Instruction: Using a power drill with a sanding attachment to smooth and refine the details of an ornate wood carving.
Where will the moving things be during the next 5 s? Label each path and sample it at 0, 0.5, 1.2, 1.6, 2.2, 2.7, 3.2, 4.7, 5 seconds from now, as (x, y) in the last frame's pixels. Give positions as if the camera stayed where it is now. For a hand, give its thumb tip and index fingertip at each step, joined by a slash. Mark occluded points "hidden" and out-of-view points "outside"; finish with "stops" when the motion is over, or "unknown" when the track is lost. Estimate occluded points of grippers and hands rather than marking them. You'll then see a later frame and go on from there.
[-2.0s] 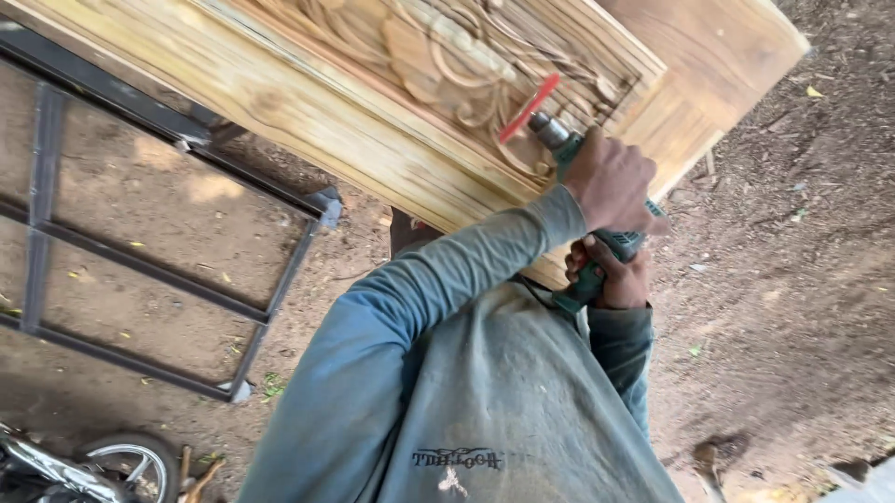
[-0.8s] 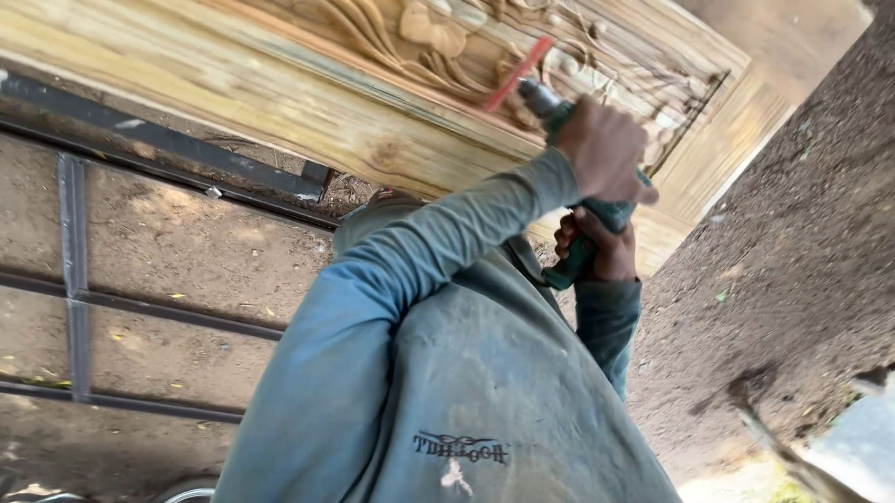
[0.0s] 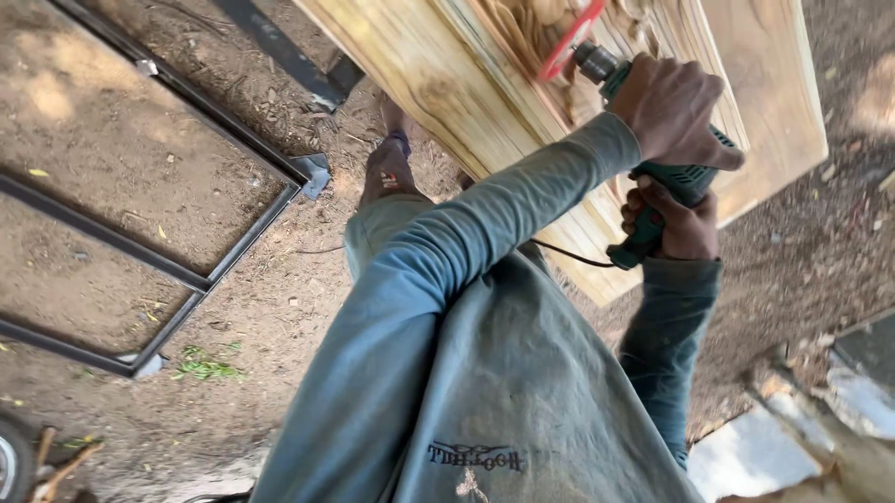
green power drill with red sanding wheel: (656, 129) (667, 106) (666, 57) (675, 56) (584, 98) (642, 128) (655, 133) (646, 85) (651, 89)
left hand: (740, 150)/(688, 109) (783, 89)/(697, 78) unknown
right hand: (648, 182)/(650, 176) (684, 154)/(688, 141) (689, 116)/(696, 102) (694, 117)/(706, 98) (593, 144)/(590, 140) (644, 199)/(648, 183) (643, 187)/(646, 182) (641, 149)/(651, 140) (645, 150)/(646, 144)

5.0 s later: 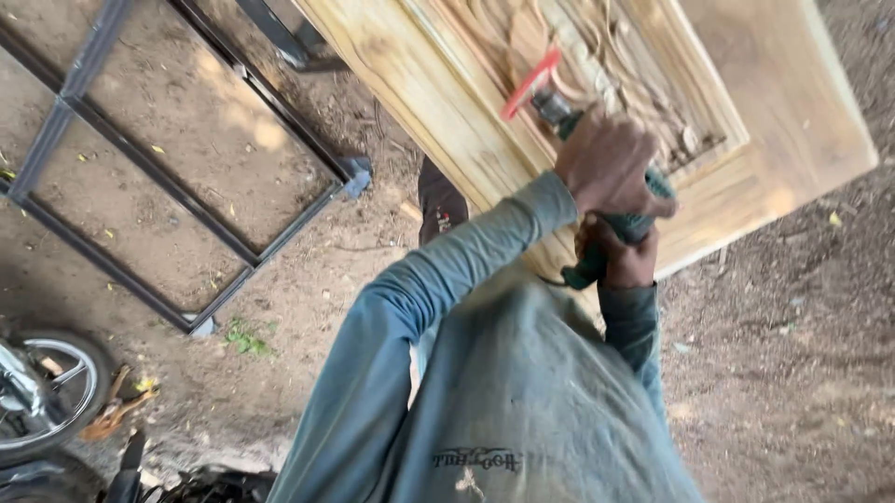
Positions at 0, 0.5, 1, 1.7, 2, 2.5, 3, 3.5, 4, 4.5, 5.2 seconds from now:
green power drill with red sanding wheel: (600, 168) (593, 158) (587, 150) (576, 131) (590, 118) (610, 131) (625, 124) (626, 128) (636, 149) (626, 118) (628, 110)
left hand: (679, 206)/(622, 168) (669, 192)/(614, 162) (671, 178)/(621, 140) (660, 142)/(601, 126) (681, 127)/(623, 92) (681, 119)/(630, 106) (674, 83)/(639, 80) (674, 80)/(643, 91) (683, 109)/(655, 120) (714, 102)/(663, 90) (725, 83)/(668, 74)
right hand: (592, 220)/(595, 215) (584, 213)/(585, 208) (586, 206)/(590, 198) (582, 182)/(592, 170) (603, 171)/(611, 160) (617, 174)/(628, 161) (643, 165)/(652, 159) (650, 167)/(662, 165) (645, 190)/(655, 182) (627, 166)/(641, 152) (621, 152)/(633, 145)

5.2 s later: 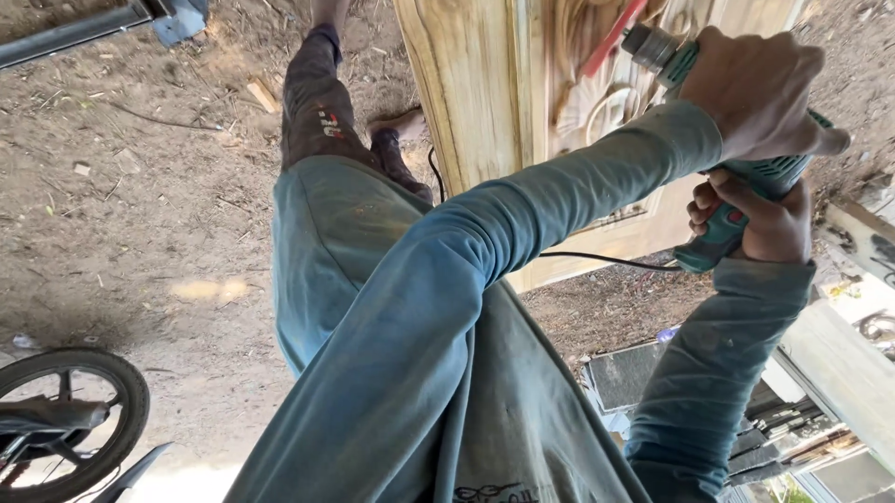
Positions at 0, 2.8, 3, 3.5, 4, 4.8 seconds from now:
green power drill with red sanding wheel: (729, 119) (759, 123) (767, 136) (720, 166) (784, 191) (807, 245)
left hand: (843, 138)/(777, 91) (644, 91)/(658, 74) (600, 155)/(607, 141) (616, 183)/(618, 169) (583, 205)/(575, 188) (608, 196)/(588, 178)
right hand: (720, 176)/(727, 168) (766, 149)/(744, 160) (772, 191)/(735, 180) (718, 217)/(717, 214) (759, 205)/(729, 204) unknown

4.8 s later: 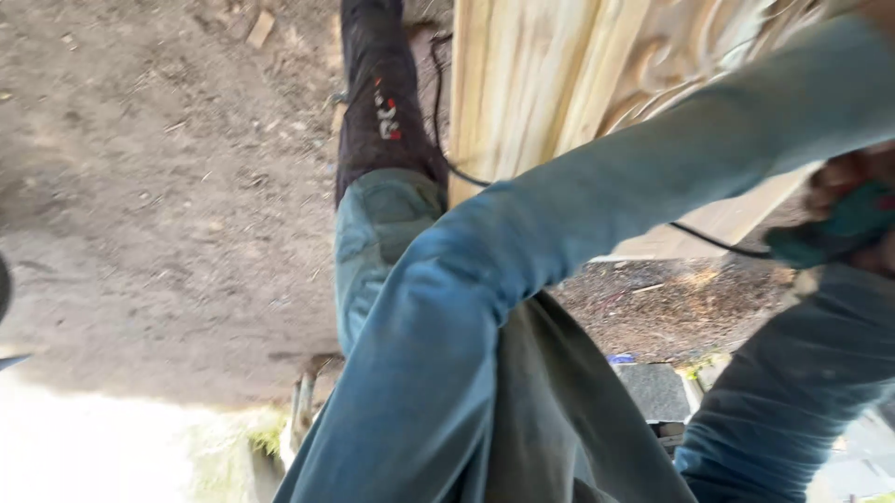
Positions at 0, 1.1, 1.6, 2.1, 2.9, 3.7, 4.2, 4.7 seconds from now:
green power drill with red sanding wheel: (842, 221) (790, 106) (712, 138) (751, 79) (716, 87) (698, 63) (699, 58) (722, 74)
left hand: (619, 142)/(601, 118) (875, 101)/(832, 73) (836, 196)/(799, 122) (813, 168)/(770, 95) (705, 225)/(718, 123) (729, 173)/(721, 76) (718, 178)/(719, 80) (720, 205)/(759, 97)

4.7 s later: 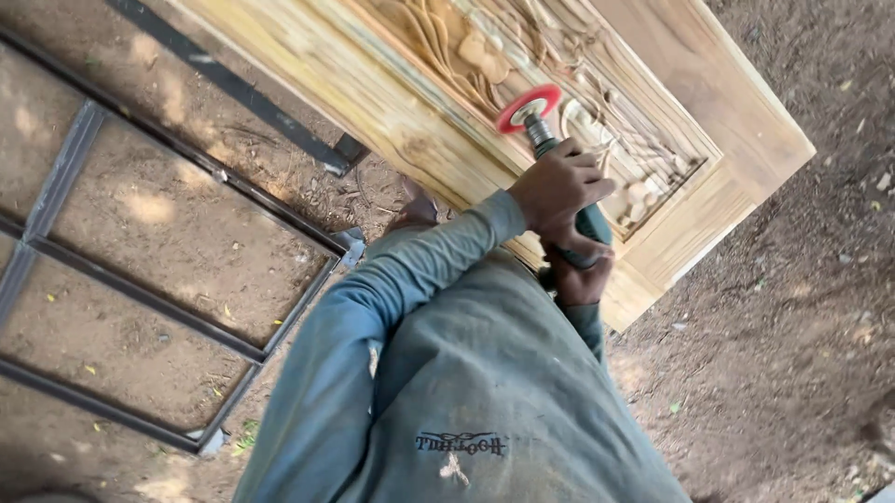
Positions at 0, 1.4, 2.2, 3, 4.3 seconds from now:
green power drill with red sanding wheel: (566, 198) (592, 147) (596, 129) (595, 134) (562, 162)
left hand: (609, 255)/(602, 191) (655, 151)/(614, 134) (675, 101)/(626, 106) (658, 97)/(623, 91) (624, 188)/(574, 164)
right hand: (552, 242)/(559, 234) (620, 188)/(620, 175) (623, 149)/(623, 160) (614, 144)/(618, 155) (582, 194)/(572, 188)

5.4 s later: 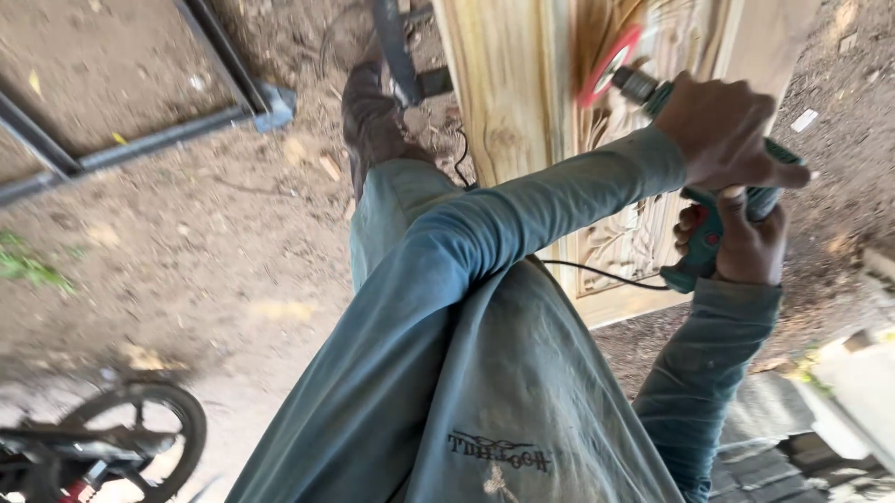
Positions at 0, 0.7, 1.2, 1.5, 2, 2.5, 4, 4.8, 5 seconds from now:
green power drill with red sanding wheel: (703, 147) (702, 151) (697, 147) (698, 146) (678, 150) (676, 160) (748, 85) (747, 82) (740, 91)
left hand: (801, 178)/(728, 143) (794, 177)/(723, 145) (795, 168)/(721, 142) (794, 166)/(718, 138) (778, 158)/(698, 134) (780, 172)/(708, 157) (859, 117)/(773, 84) (889, 75)/(781, 75) (873, 87)/(765, 91)
right hand: (732, 184)/(717, 184) (728, 187)/(706, 184) (727, 181)/(712, 181) (727, 183)/(712, 177) (712, 187)/(693, 180) (706, 198)/(698, 192) (742, 145)/(768, 121) (744, 135)/(764, 116) (740, 147)/(758, 129)

